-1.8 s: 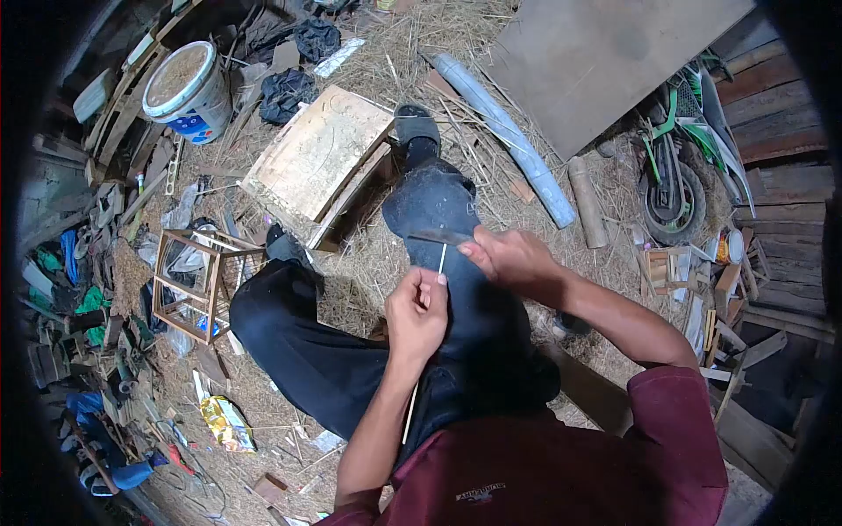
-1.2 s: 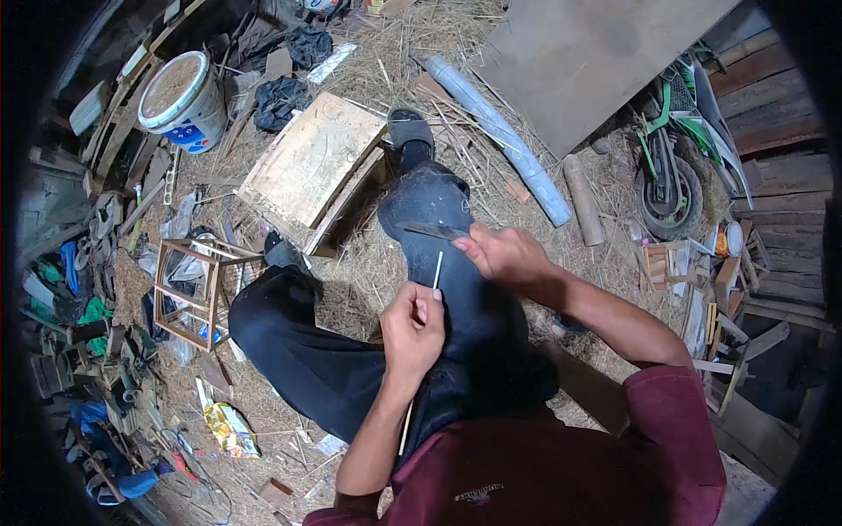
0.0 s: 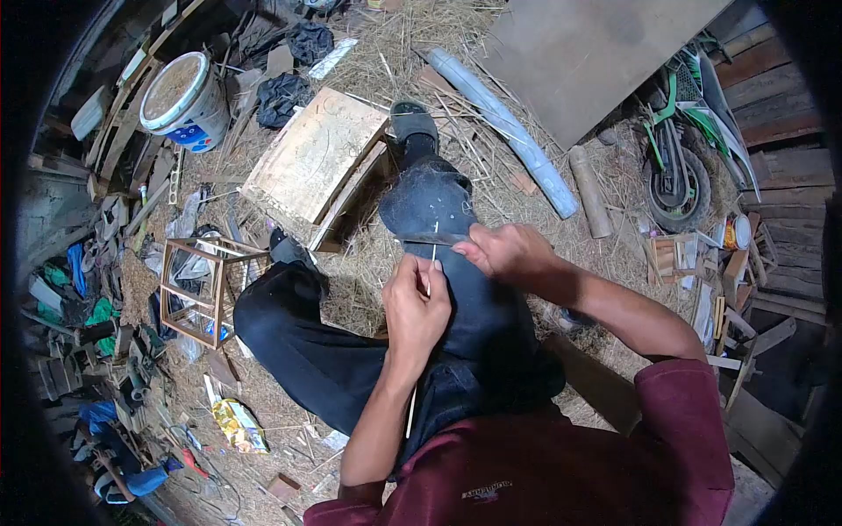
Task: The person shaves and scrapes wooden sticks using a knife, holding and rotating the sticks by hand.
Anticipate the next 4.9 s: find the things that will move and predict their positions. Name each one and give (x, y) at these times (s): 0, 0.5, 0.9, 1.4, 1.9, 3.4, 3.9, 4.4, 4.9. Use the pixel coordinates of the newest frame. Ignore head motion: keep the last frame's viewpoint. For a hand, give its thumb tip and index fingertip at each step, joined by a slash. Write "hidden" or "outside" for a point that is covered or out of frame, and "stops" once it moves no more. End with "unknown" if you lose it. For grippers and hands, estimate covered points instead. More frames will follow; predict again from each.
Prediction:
thin wooden stick: (424, 325) (422, 327) (429, 345) (429, 341) (297, 236) (412, 158) (442, 150) (431, 224) (451, 157)
knife: (451, 241) (449, 242) (453, 226) (456, 225) (406, 232) (425, 217) (434, 229) (455, 208) (446, 235)
left hand: (434, 262)/(430, 273) (429, 267)/(425, 278) (442, 280)/(438, 289) (446, 281)/(446, 290) (254, 202)/(263, 194) (394, 240)/(406, 250) (413, 247)/(422, 253) (389, 321)/(398, 333) (420, 251)/(428, 266)
right hand: (460, 250)/(486, 246) (459, 253)/(481, 248) (461, 239)/(484, 238) (466, 236)/(491, 238) (393, 283)/(390, 249) (441, 214)/(463, 244) (442, 222)/(491, 242) (468, 203)/(508, 237) (453, 222)/(505, 246)

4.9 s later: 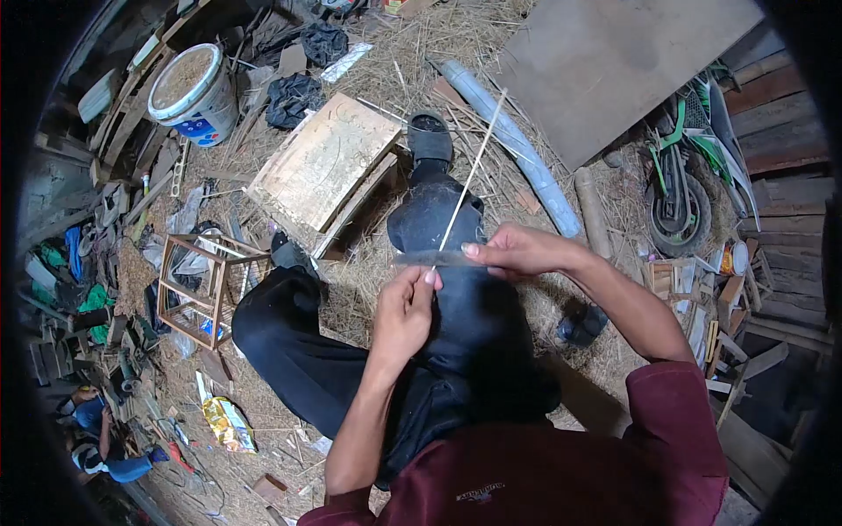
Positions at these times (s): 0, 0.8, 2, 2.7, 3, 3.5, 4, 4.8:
thin wooden stick: (468, 181) (413, 265) (475, 226) (455, 255) (415, 272) (475, 180) (462, 188) (501, 189)
knife: (459, 259) (488, 232) (490, 224) (484, 235) (511, 218) (471, 235) (464, 234) (466, 252)
left hand: (432, 273)/(438, 288) (372, 367)/(381, 381) (377, 355)/(390, 368) (417, 342)/(424, 355) (390, 362)/(407, 373) (442, 251)/(457, 267) (434, 270)/(449, 282) (454, 262)/(455, 274)
right hand: (467, 248)/(515, 273) (503, 229)/(529, 271) (507, 221)/(536, 264) (500, 231)/(527, 271) (526, 219)/(541, 264) (489, 231)/(519, 270) (482, 233)/(515, 275) (482, 245)/(524, 278)

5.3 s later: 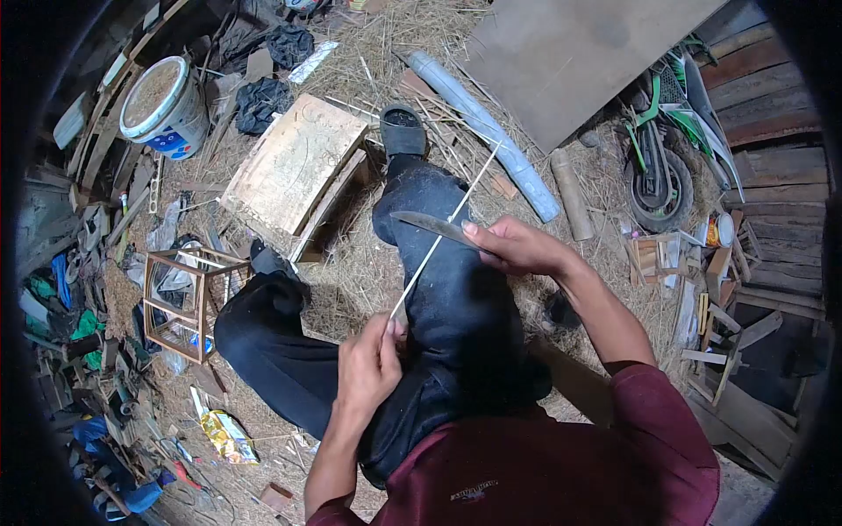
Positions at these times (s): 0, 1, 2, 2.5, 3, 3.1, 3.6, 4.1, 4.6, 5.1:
thin wooden stick: (442, 234) (444, 165) (418, 298) (444, 191) (414, 169) (419, 167) (405, 169) (412, 183) (407, 257) (399, 178)
knife: (454, 233) (429, 242) (455, 227) (461, 196) (404, 257) (399, 253) (398, 255) (405, 265) (440, 188) (420, 233)
left hand: (390, 326)/(395, 327) (413, 246)/(433, 262) (366, 398)/(374, 418) (401, 297)/(416, 306) (391, 255)/(405, 273) (388, 249)/(403, 271) (382, 268)/(393, 281) (386, 291)/(395, 302) (365, 361)/(374, 376) (382, 264)/(395, 275)
right hand: (468, 227)/(507, 265) (443, 233)/(490, 264) (470, 227)/(505, 262) (467, 192)/(484, 237) (418, 252)/(461, 275) (414, 246)/(463, 270) (410, 245)/(466, 261) (418, 255)/(471, 272) (456, 188)/(483, 234) (443, 243)/(454, 233)

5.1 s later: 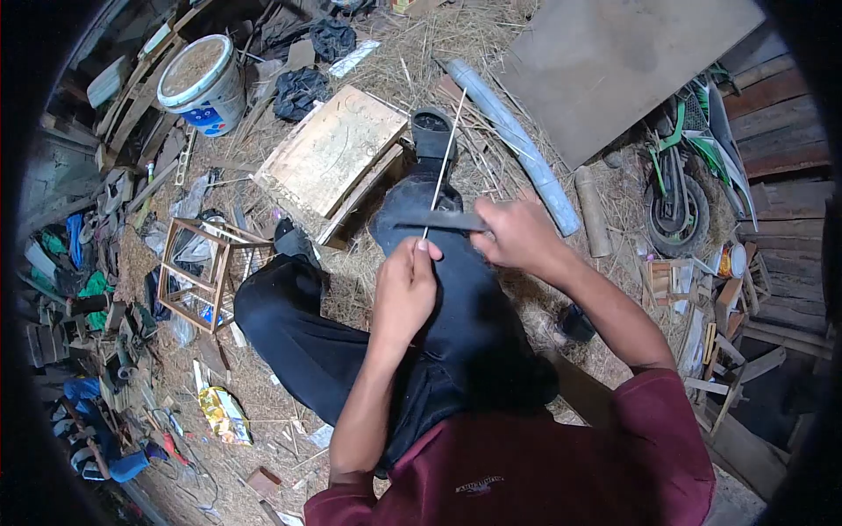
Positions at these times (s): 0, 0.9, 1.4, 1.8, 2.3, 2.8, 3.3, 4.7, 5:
thin wooden stick: (445, 166) (459, 211) (462, 276) (455, 172) (452, 179) (446, 285) (462, 167) (407, 230) (446, 163)
knife: (457, 221) (463, 213) (496, 199) (464, 203) (444, 225) (499, 182) (457, 230) (535, 198) (447, 230)
left hand: (420, 243)/(430, 257) (429, 303)/(436, 313) (407, 371)/(412, 385) (425, 255)/(441, 274) (429, 255)/(441, 274) (385, 385)/(392, 406) (430, 243)/(449, 259) (366, 343)/(375, 365) (422, 245)/(434, 265)
right hand: (477, 232)/(488, 225) (491, 221)/(490, 223) (526, 210)/(520, 210) (494, 220)/(482, 212) (474, 231)/(474, 231) (519, 204)/(510, 204) (486, 234)/(483, 232) (533, 200)/(531, 200) (479, 232)/(476, 229)

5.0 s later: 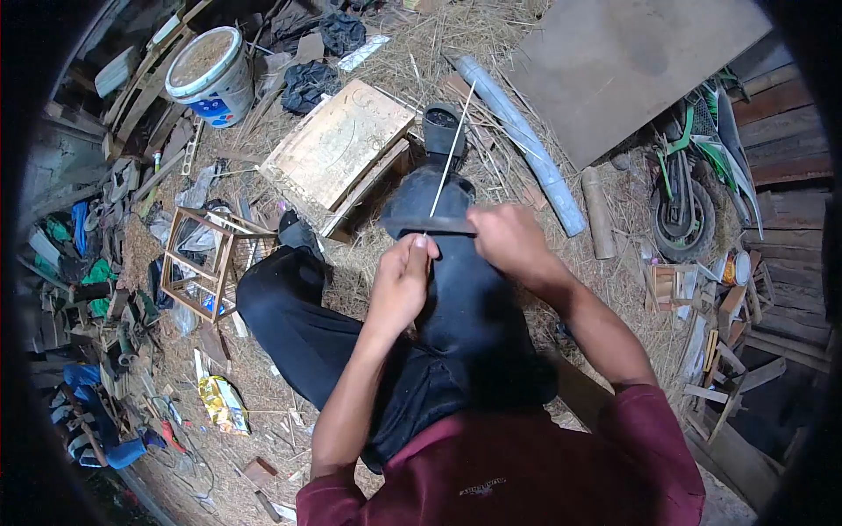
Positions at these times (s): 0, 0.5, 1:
thin wooden stick: (450, 158) (459, 182) (456, 223)
knife: (450, 225) (448, 224) (466, 216)
left hand: (423, 239)/(435, 260) (418, 266)/(426, 287) (406, 316)/(412, 338)
right hand: (482, 228)/(479, 226) (477, 224)/(481, 229) (497, 217)/(500, 222)

